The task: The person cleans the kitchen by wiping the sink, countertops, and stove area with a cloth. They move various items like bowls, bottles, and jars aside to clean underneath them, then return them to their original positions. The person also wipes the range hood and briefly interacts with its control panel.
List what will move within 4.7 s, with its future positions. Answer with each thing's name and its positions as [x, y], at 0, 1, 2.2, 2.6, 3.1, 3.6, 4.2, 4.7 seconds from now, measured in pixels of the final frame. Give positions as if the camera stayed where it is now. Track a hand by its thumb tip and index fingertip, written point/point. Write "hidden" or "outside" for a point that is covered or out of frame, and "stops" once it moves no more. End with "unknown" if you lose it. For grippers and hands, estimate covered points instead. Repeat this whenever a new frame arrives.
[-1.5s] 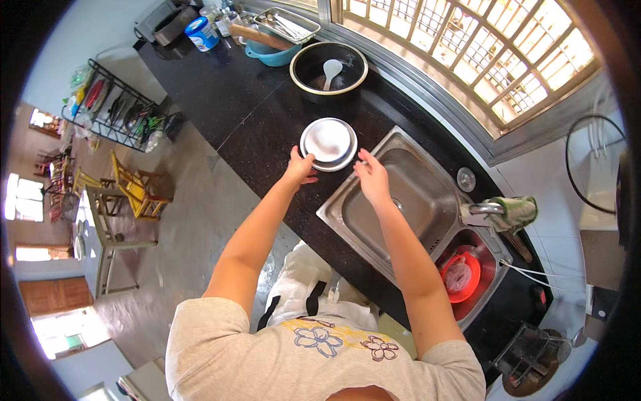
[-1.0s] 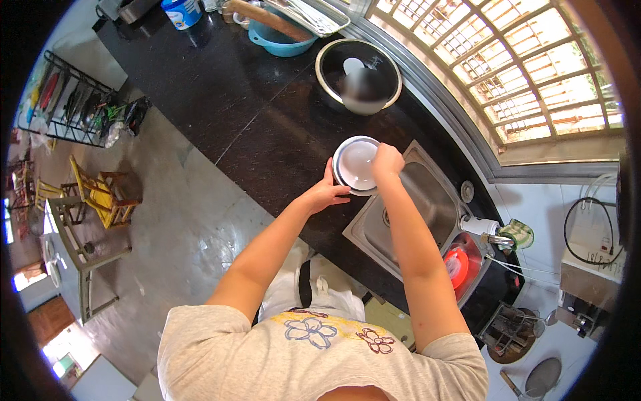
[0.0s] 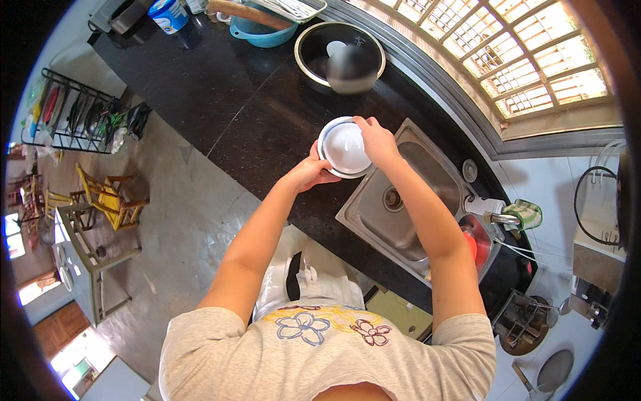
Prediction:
stack of white bowls: [346, 149] [415, 180] [165, 175] [165, 179] [168, 195] [218, 182] [240, 197] [210, 185]
blue-flowered bowls: [348, 146] [445, 220] [228, 186] [226, 198] [217, 281] [239, 167] [207, 184] [222, 186]
yellow-green cabinet door with metal lining: hidden hidden [206, 141] [206, 141] [206, 141] [206, 140] [193, 157] [167, 172]
left hand: [332, 167]/[325, 140] [390, 174]/[414, 161] [173, 189]/[179, 181] [172, 194]/[178, 188] [171, 206]/[177, 201] [212, 191]/[219, 185] [229, 200]/[236, 194] [206, 194]/[211, 188]
right hand: [365, 136]/[357, 120] [447, 232]/[463, 217] [235, 189]/[241, 173] [228, 205]/[236, 190] [229, 284]/[241, 275] [237, 162]/[261, 144] [205, 181]/[226, 161] [225, 182]/[234, 169]

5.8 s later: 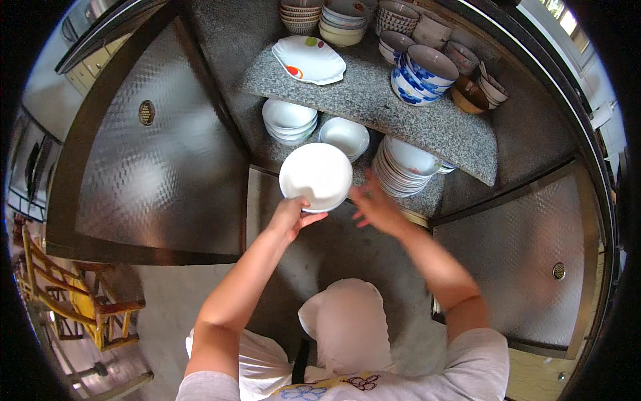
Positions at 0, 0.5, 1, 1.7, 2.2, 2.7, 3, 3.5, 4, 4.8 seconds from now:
stack of white bowls: [316, 177] [334, 133] [344, 148] [378, 83] hidden hidden hidden hidden hidden hidden
yellow-green cabinet door with metal lining: [150, 160] [150, 160] [150, 160] [150, 160] [233, 103] [349, 79] [296, 52] hidden hidden hidden
yellow-green cabinet door with metal lining: [521, 261] [521, 261] [521, 261] [521, 261] [482, 270] [418, 183] [469, 181] [502, 213] stops
left hand: [307, 202]/[309, 194] [322, 134]/[302, 132] [335, 156]/[318, 147] [51, 170]/[63, 157] [205, 176]/[213, 178] [320, 119]/[331, 108] [335, 123]/[351, 121] unknown
right hand: [348, 189]/[361, 178] [344, 139]/[344, 141] [349, 164]/[364, 155] [577, 279]/[594, 262] [491, 318]/[495, 304] [407, 161]/[419, 158] [449, 113]/[435, 124] unknown

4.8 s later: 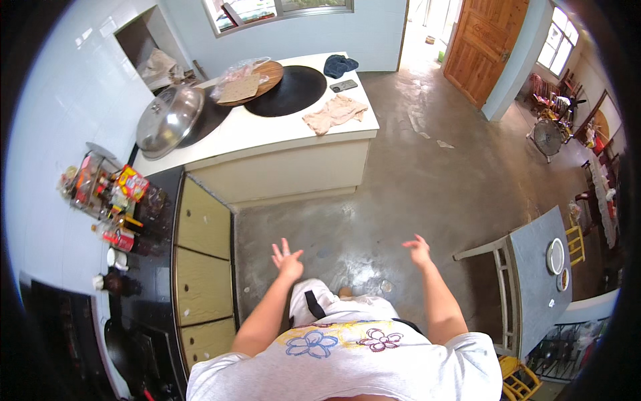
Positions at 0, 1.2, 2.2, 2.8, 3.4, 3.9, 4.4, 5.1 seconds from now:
pinkish-beige cloth: [335, 113] [363, 206] outside hidden hidden hidden hidden hidden
left hand: [298, 266]/[301, 252] [352, 211]/[361, 207] outside outside unknown
right hand: [413, 251]/[404, 245] [370, 216]/[371, 228] outside outside unknown

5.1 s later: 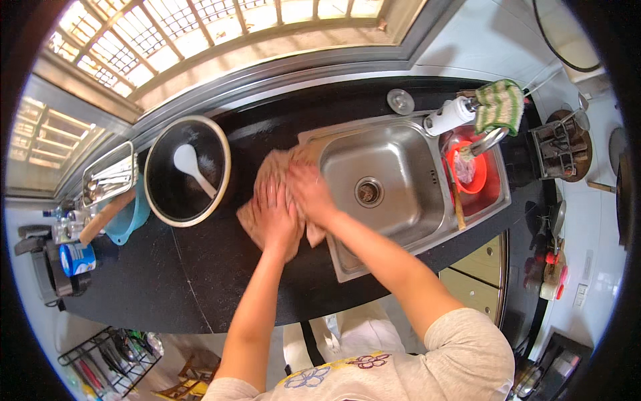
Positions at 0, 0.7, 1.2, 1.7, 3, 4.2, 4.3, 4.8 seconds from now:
pinkish-beige cloth: [283, 195] [297, 149] [302, 152] [306, 148] [408, 97] [293, 163] [292, 188] [266, 101]
round metal drain cover: [401, 101] [398, 99] [385, 168] hidden [394, 206] stops
left hand: [291, 198]/[281, 179] [304, 153]/[293, 142] [307, 154]/[302, 141] [314, 137]/[307, 126] [408, 109]/[409, 92] [296, 197]/[284, 175] [301, 224]/[287, 202] [265, 131]/[242, 121]
right hand: [292, 187]/[284, 173] [382, 118]/[380, 97] [388, 163]/[387, 154] [421, 179]/[421, 164] [422, 85]/[439, 83] [293, 170]/[297, 144] [296, 195]/[297, 168] [270, 118]/[260, 108]

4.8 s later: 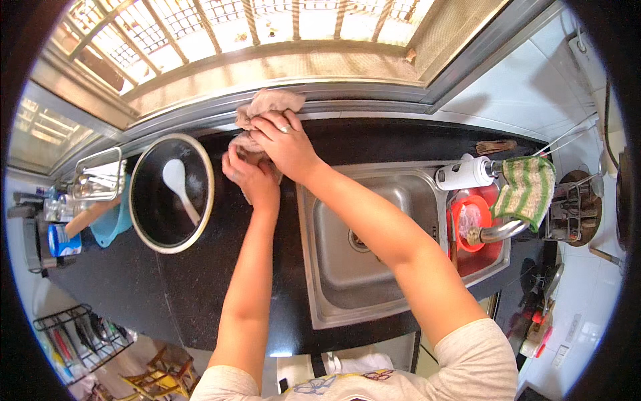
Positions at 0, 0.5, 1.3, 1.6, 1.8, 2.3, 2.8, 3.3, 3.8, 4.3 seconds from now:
pinkish-beige cloth: [263, 128] [359, 116] [339, 135] [296, 163] [283, 155] [270, 260] [273, 251] [119, 254] [186, 303] [141, 269]
left hand: [259, 160]/[235, 147] [342, 131]/[343, 115] [311, 157]/[316, 140] [290, 201]/[286, 179] [277, 177]/[267, 156] [275, 292]/[263, 270] [267, 285]/[259, 262] [118, 271]/[110, 255] [189, 327]/[168, 310] [138, 284]/[124, 272]
right hand: [264, 150]/[255, 136] [373, 125]/[372, 114] [344, 142]/[359, 118] [299, 178]/[295, 153] [283, 167]/[277, 148] [279, 271]/[265, 253] [278, 276]/[274, 247] [130, 267]/[117, 254] [201, 326]/[186, 308] [149, 290]/[141, 272]

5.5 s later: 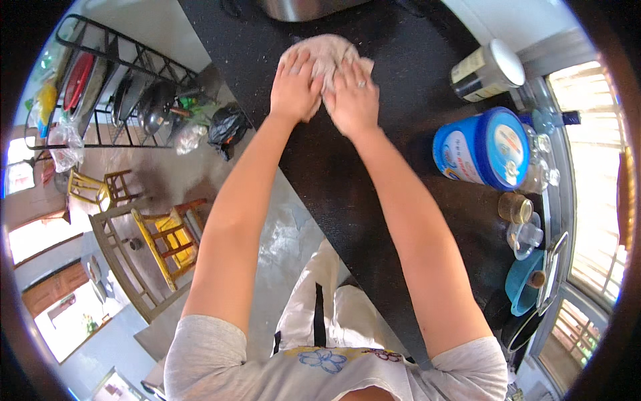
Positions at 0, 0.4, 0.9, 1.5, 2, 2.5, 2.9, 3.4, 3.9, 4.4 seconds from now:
pinkish-beige cloth: [325, 63] [359, 219] [459, 336] [470, 334] [470, 334] [470, 334] [469, 334] [466, 305] [507, 274] [510, 293]
black rice cooker pot with white paddle: [522, 330] [522, 330] [522, 330] [524, 327] [497, 336] [463, 341] stops
left hand: [319, 79]/[312, 60] [357, 244]/[363, 221] [454, 349]/[468, 341] [506, 321]/[510, 296] [472, 330]/[477, 306] [421, 332]/[425, 309] [406, 352]/[405, 337] [468, 334]/[479, 327] [511, 305]/[521, 298] [510, 322]/[519, 315]
right hand: [327, 93]/[335, 73] [365, 258]/[380, 240] [443, 350]/[457, 351] [504, 330]/[507, 331] [479, 335]/[487, 332] [445, 338]/[463, 329] [465, 354]/[479, 349] [471, 335]/[482, 327] [511, 307]/[522, 298] [506, 322]/[516, 316]

